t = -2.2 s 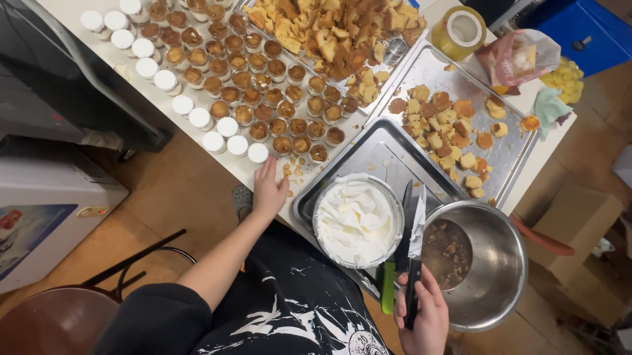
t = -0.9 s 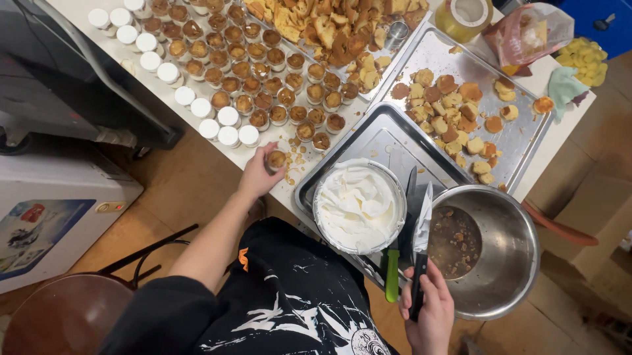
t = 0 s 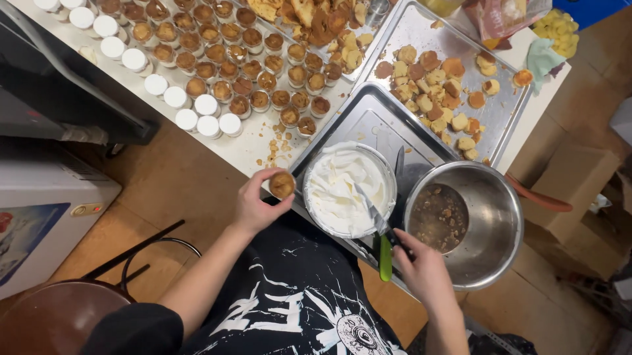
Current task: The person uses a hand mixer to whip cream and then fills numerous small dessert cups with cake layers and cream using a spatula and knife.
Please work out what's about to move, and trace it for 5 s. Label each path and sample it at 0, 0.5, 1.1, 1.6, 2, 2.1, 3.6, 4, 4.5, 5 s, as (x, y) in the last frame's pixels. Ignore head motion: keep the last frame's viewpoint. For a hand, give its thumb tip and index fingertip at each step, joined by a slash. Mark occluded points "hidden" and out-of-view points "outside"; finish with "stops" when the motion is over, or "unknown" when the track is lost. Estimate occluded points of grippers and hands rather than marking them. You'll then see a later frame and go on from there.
small clear dessert cup with cake layers: (281, 185) (298, 172) (345, 158) (355, 162) (353, 157) (350, 160) (329, 190) (327, 192) (340, 187) (339, 191)
black-handled metal spatula: (383, 224) (363, 219) (381, 221) (371, 217) (370, 246) (378, 256) (383, 277) (378, 283) (381, 280) (383, 279)
left hand: (290, 194)/(278, 169) (305, 184)/(301, 157) (343, 174)/(347, 145) (356, 181)/(362, 149) (349, 176)/(356, 144) (347, 178)/(355, 146) (324, 164)/(345, 188) (324, 164)/(343, 190) (323, 167)/(350, 177) (321, 171)/(350, 179)
right hand: (396, 249)/(398, 231) (372, 234)/(368, 221) (378, 251)/(389, 232) (362, 243)/(375, 229) (364, 284)/(375, 265) (374, 296)/(387, 277) (394, 326)/(396, 301) (396, 337)/(395, 307) (395, 332)/(396, 305) (397, 329)/(397, 302)

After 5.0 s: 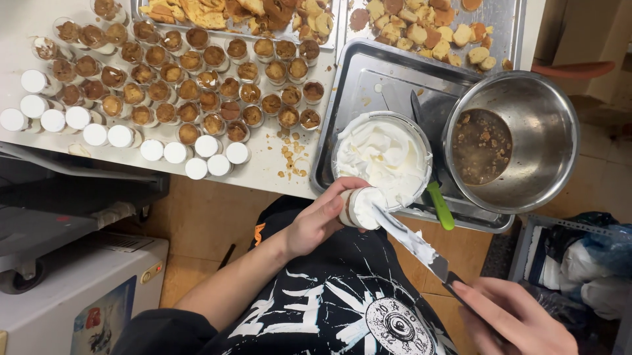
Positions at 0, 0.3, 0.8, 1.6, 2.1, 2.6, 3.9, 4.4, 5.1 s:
small clear dessert cup with cake layers: (363, 208) (364, 210) (363, 210) (363, 198) (368, 198) (363, 187) (369, 196) (361, 194) (356, 190)
black-handled metal spatula: (438, 266) (446, 266) (450, 270) (430, 234) (420, 242) (417, 246) (420, 226) (400, 237) (404, 237)
left hand: (337, 197)/(369, 187) (339, 204)/(366, 187) (352, 235)/(354, 184) (368, 214)/(351, 169) (366, 218)/(356, 174) (366, 214)/(349, 164) (365, 218)/(349, 169) (364, 219)/(348, 171) (361, 215)/(345, 167)
right hand: (471, 312)/(463, 288) (476, 311)/(467, 287) (490, 325)/(477, 295) (451, 284)/(450, 250) (441, 284)/(432, 252) (426, 286)/(431, 265) (431, 281)/(437, 248) (408, 280)/(414, 257) (411, 282)/(419, 255)

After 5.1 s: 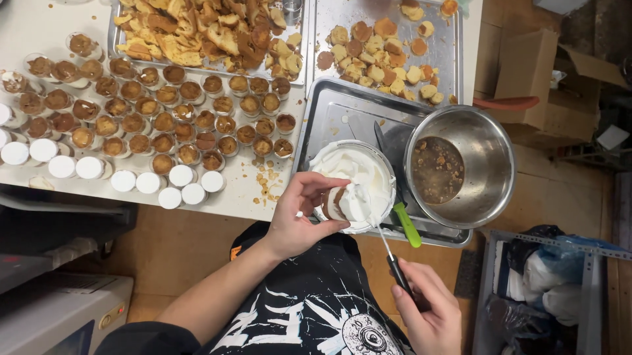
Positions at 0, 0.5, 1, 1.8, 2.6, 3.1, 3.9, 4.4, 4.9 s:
small clear dessert cup with cake layers: (341, 203) (350, 197) (338, 197) (319, 198) (310, 196) (345, 209) (336, 223) (335, 231) (338, 218)
black-handled metal spatula: (386, 247) (390, 248) (387, 255) (395, 227) (381, 231) (403, 262) (411, 274) (429, 283) (414, 253)
left hand: (347, 227)/(330, 182) (341, 222)/(337, 186) (316, 189)/(340, 183) (297, 191)/(315, 187) (288, 189)/(305, 185) (329, 190)/(345, 203) (329, 194)/(347, 218) (333, 200)/(349, 226) (330, 192)/(349, 216)
right hand: (396, 289)/(401, 262) (402, 301)/(406, 273) (397, 290)/(401, 271) (409, 268)/(408, 244) (396, 263)/(393, 239) (417, 297)/(417, 278) (437, 303)/(430, 289) (457, 308)/(445, 294) (431, 294)/(434, 270)

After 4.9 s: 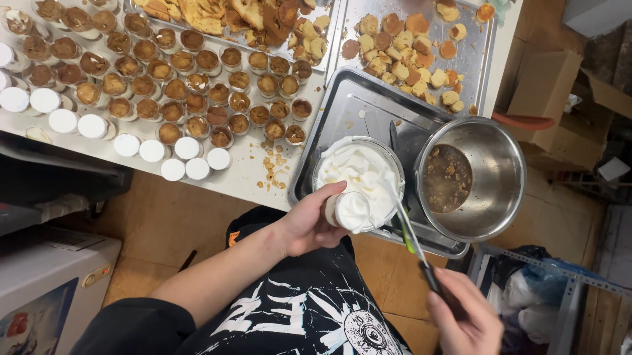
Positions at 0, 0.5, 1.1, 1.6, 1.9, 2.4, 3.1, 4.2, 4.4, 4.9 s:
small clear dessert cup with cake layers: (348, 211) (354, 210) (344, 196) (332, 187) (360, 205) (364, 215) (358, 207) (352, 193) (352, 199) (334, 196)
black-handled metal spatula: (420, 254) (385, 238) (395, 236) (398, 284) (414, 253) (397, 246) (393, 252) (400, 242) (386, 239) (405, 249)
left hand: (342, 183)/(358, 210) (346, 183)/(358, 207) (330, 198)/(336, 190) (331, 206)/(329, 179) (355, 228)/(354, 190) (348, 227)/(365, 198) (342, 198)/(357, 196) (338, 167)/(354, 192) (339, 173)/(352, 194) (318, 198)/(327, 193)
right hand: (432, 297)/(438, 273) (397, 283)/(402, 256) (398, 260)/(404, 241) (401, 311)/(403, 293) (421, 294)/(425, 267) (415, 285)/(405, 255) (418, 283)/(401, 256) (401, 279)/(410, 255) (392, 277)/(399, 253) (409, 297)/(413, 267)

